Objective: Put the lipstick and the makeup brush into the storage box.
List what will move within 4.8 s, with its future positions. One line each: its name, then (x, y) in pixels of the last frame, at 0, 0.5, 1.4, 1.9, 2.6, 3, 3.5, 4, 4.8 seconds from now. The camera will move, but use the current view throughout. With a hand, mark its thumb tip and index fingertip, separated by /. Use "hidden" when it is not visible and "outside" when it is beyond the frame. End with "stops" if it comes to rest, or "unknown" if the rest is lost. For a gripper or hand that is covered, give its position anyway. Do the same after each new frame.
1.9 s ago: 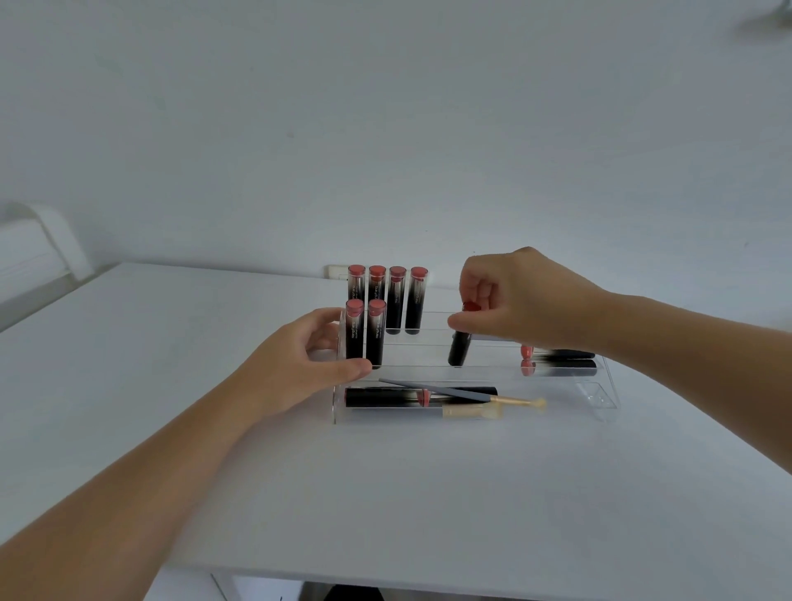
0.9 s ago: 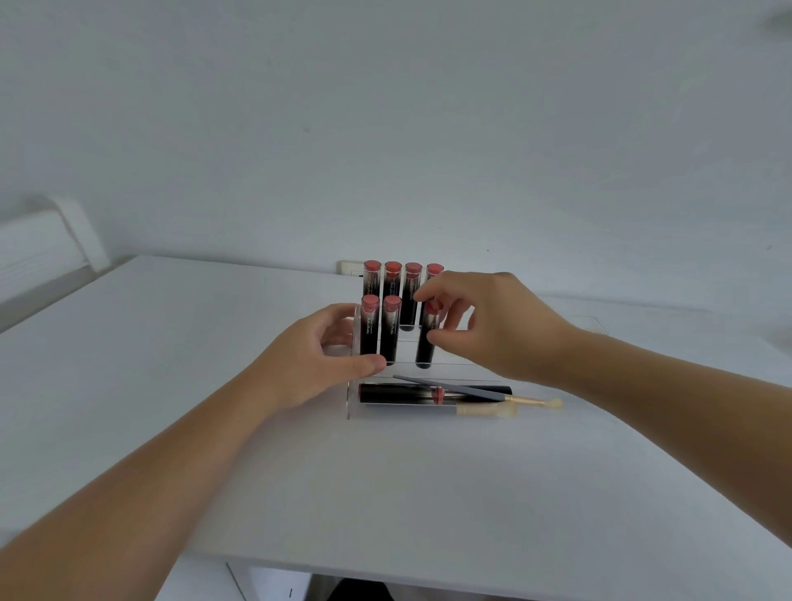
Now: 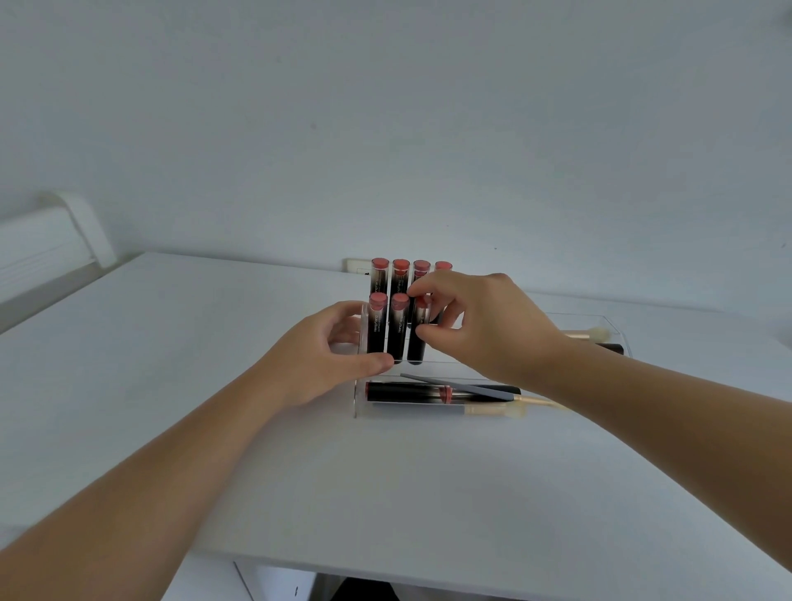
black lipstick with red cap: (601, 348) (601, 348) (601, 348) (602, 352) (507, 327) (471, 337) (453, 335) (448, 333) (444, 332)
right hand: (424, 324)/(404, 297) (424, 330)/(405, 281) (501, 321)/(490, 313) (568, 351)/(537, 351) (490, 305)/(489, 293) (456, 324)/(462, 315) (456, 312)/(443, 303) (457, 317)/(440, 302) (446, 320)/(435, 302)

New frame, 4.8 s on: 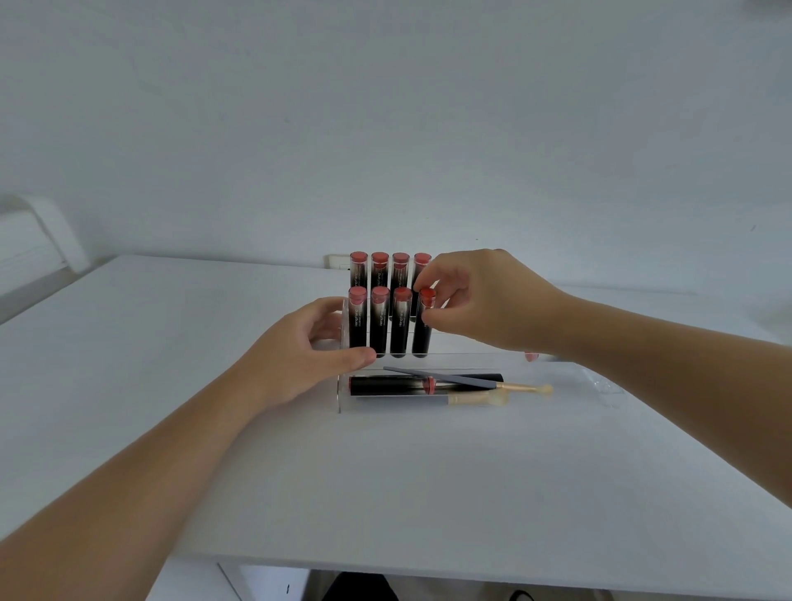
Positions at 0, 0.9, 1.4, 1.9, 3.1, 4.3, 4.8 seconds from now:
black lipstick with pink cap: (390, 385) (390, 385) (390, 385) (390, 385) (389, 385) (369, 351) (361, 354)
black lipstick with pink cap: hidden hidden hidden hidden hidden (416, 384) (456, 383)
thin grey makeup brush: (468, 380) (468, 380) (468, 380) (468, 380) (468, 380) (455, 389) (482, 389)
left hand: (373, 358)/(368, 306) (373, 357)/(368, 308) (374, 357)/(367, 306) (374, 356)/(366, 306) (403, 385)/(389, 376) (373, 372)/(387, 315) (363, 376)/(367, 321)
right hand: (426, 312)/(415, 294) (423, 310)/(416, 293) (423, 314)/(416, 295) (528, 337)/(521, 337) (512, 330)/(506, 334) (464, 370)/(405, 369) (512, 366)/(460, 365)

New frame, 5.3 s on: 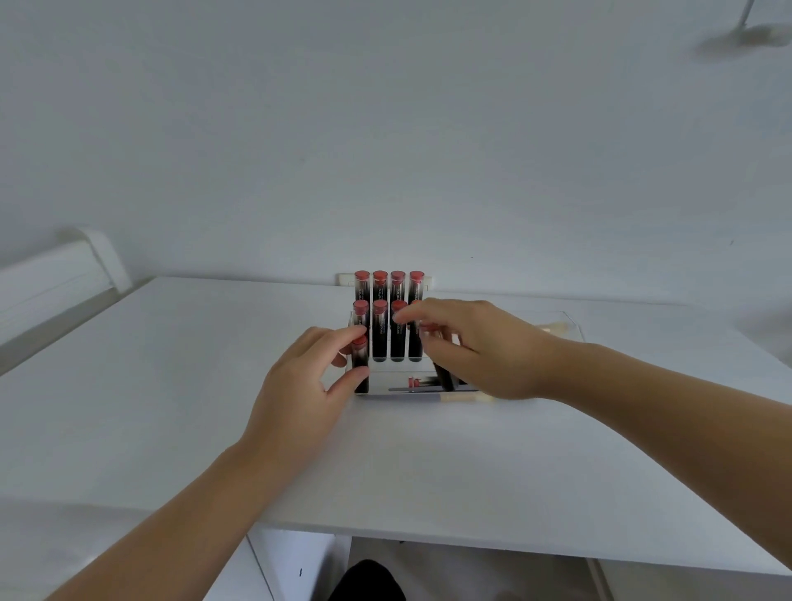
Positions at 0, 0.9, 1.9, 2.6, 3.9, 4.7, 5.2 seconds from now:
black lipstick with pink cap: (439, 359) (378, 363) stops
right hand: (427, 331)/(392, 315) (384, 356)/(371, 334) (380, 363)/(380, 339) (385, 362)/(377, 340) stops

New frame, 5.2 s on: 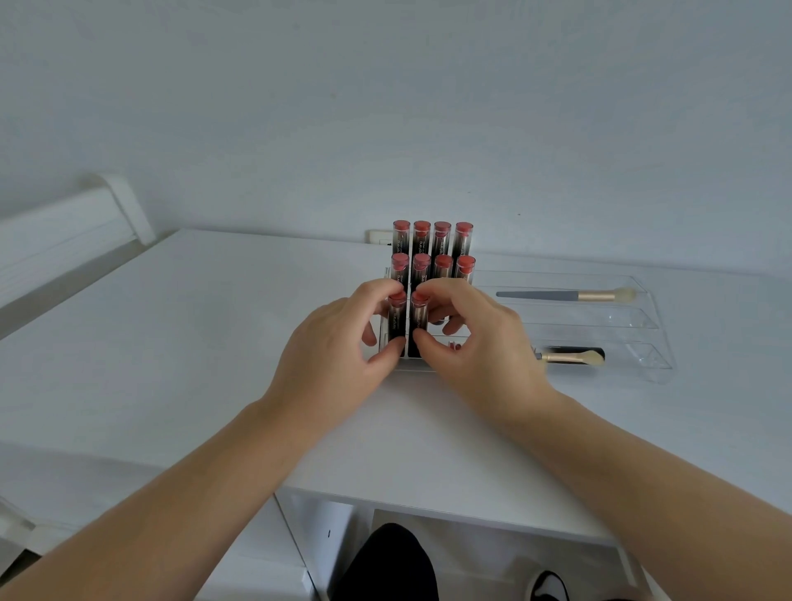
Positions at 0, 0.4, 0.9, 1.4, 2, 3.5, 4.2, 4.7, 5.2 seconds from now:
black lipstick with pink cap: hidden (469, 347) (469, 347) (480, 344) (486, 344) (484, 323) (450, 323) (446, 322) (442, 323)
left hand: (399, 342)/(397, 286) (396, 341)/(397, 287) (399, 343)/(395, 285) (407, 345)/(378, 304) (424, 365)/(399, 275) (423, 362)/(394, 286) (424, 362)/(398, 284) stops
right hand: (425, 330)/(416, 294) (425, 331)/(418, 292) (479, 331)/(458, 330) (470, 333)/(430, 332) (477, 334)/(444, 336) (485, 307)/(465, 294) (450, 309)/(438, 295) (448, 309)/(428, 275) (447, 317)/(430, 289)

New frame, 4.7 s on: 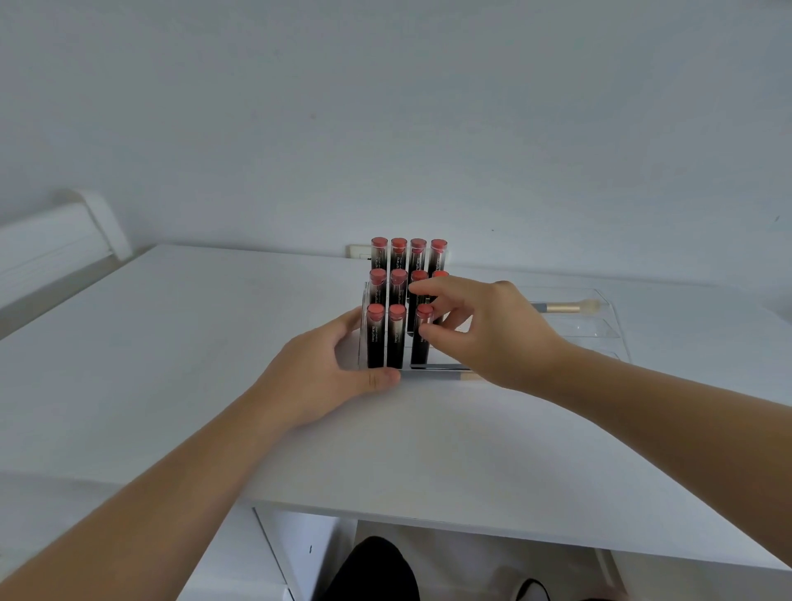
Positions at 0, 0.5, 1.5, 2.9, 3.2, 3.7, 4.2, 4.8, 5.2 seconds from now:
black lipstick with pink cap: hidden hidden hidden (561, 360) (586, 360) (556, 344) (465, 327) (441, 330) (443, 340)
right hand: (424, 322)/(406, 290) (424, 330)/(407, 303) (422, 330)/(409, 306) (541, 357)/(514, 367) (559, 357)/(546, 356) (545, 327)/(540, 326) (472, 312)/(462, 303) (448, 316)/(443, 305) (449, 326)/(442, 316)

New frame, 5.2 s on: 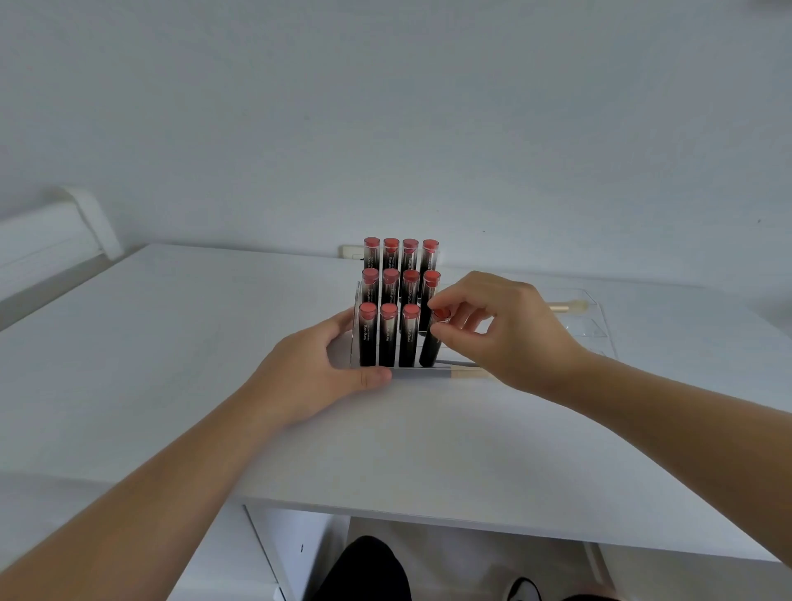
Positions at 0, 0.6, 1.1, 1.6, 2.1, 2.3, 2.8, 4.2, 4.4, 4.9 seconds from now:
black lipstick with pink cap: (433, 338) (453, 340) (432, 338) stops
right hand: (439, 325)/(432, 315) (461, 327)/(451, 316) (438, 324)/(427, 314) (432, 330)/(419, 311) (425, 329)/(418, 309) (422, 329)/(419, 307) (422, 331)/(419, 309) (425, 333)/(419, 301) (434, 329)/(432, 297) (459, 374)/(448, 365)

